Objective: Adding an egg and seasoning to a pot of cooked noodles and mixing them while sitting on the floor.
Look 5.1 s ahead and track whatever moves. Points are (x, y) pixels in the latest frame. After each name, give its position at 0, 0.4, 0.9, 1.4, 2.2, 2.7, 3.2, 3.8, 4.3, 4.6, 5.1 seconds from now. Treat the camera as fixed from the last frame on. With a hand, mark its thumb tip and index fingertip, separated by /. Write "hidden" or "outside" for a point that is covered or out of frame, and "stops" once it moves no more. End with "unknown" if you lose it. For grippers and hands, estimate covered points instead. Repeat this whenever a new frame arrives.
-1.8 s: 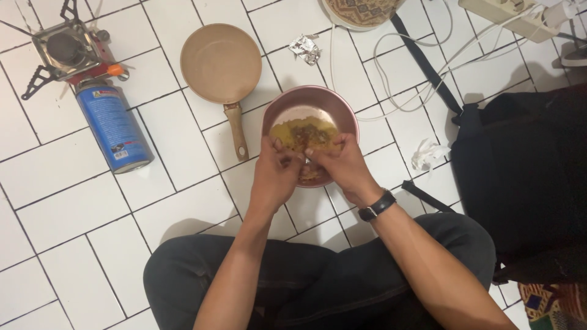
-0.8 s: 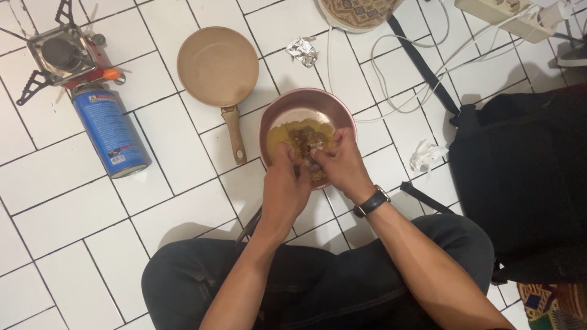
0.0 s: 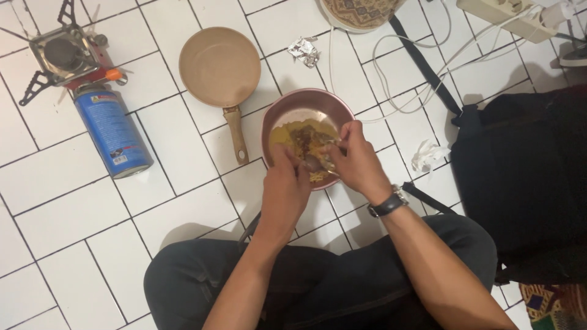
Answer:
metal spoon: (327, 171) (327, 171) (327, 171) (327, 171) (327, 171) (327, 171) (327, 171) (335, 172) (327, 161) (337, 156) (324, 172)
foil seasoning packet: (334, 147) (320, 98) (307, 50) stops
crumpled white tissue: (428, 157) (428, 157) (427, 152) (426, 147) (310, 150) (308, 71) (296, 72) (307, 75) stops
left hand: (303, 163)/(291, 154) (294, 154)/(272, 131) (297, 149)/(274, 118) (312, 160)/(306, 135) (307, 156)/(312, 148) (271, 147)/(251, 116) (287, 177)/(263, 182) (302, 206)/(293, 209) (314, 201)/(306, 203) (314, 200)/(307, 199) (312, 198)/(305, 196)
right hand: (329, 144)/(344, 135) (325, 158)/(341, 138) (312, 46)/(327, 26) (428, 142)/(435, 135) (327, 165)/(321, 147) (321, 82)/(316, 72) (317, 85)/(312, 74) (351, 175)/(357, 162) (340, 177)/(331, 164) (346, 167)/(341, 159) (340, 169)/(334, 161)

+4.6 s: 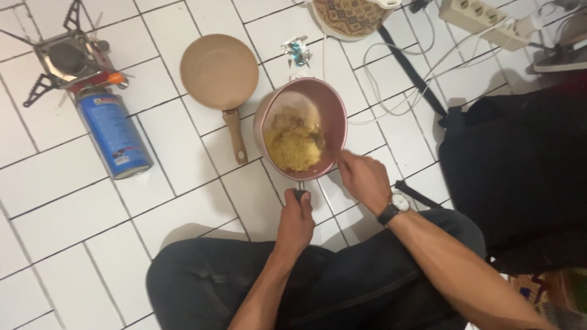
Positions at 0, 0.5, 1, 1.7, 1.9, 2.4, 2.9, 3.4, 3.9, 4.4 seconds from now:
metal spoon: (328, 149) (316, 166) (320, 142) (313, 165) (310, 161) (321, 145) (308, 162) (317, 147) (308, 155) (316, 147)
right hand: (337, 163)/(332, 155) (331, 164)/(325, 157) (329, 164)/(323, 159) (327, 161)/(322, 155) (325, 160)/(320, 154) (327, 162)/(322, 159) (325, 157)/(320, 155) (325, 159)/(319, 155) (328, 158)/(324, 156) (328, 158)/(323, 153)

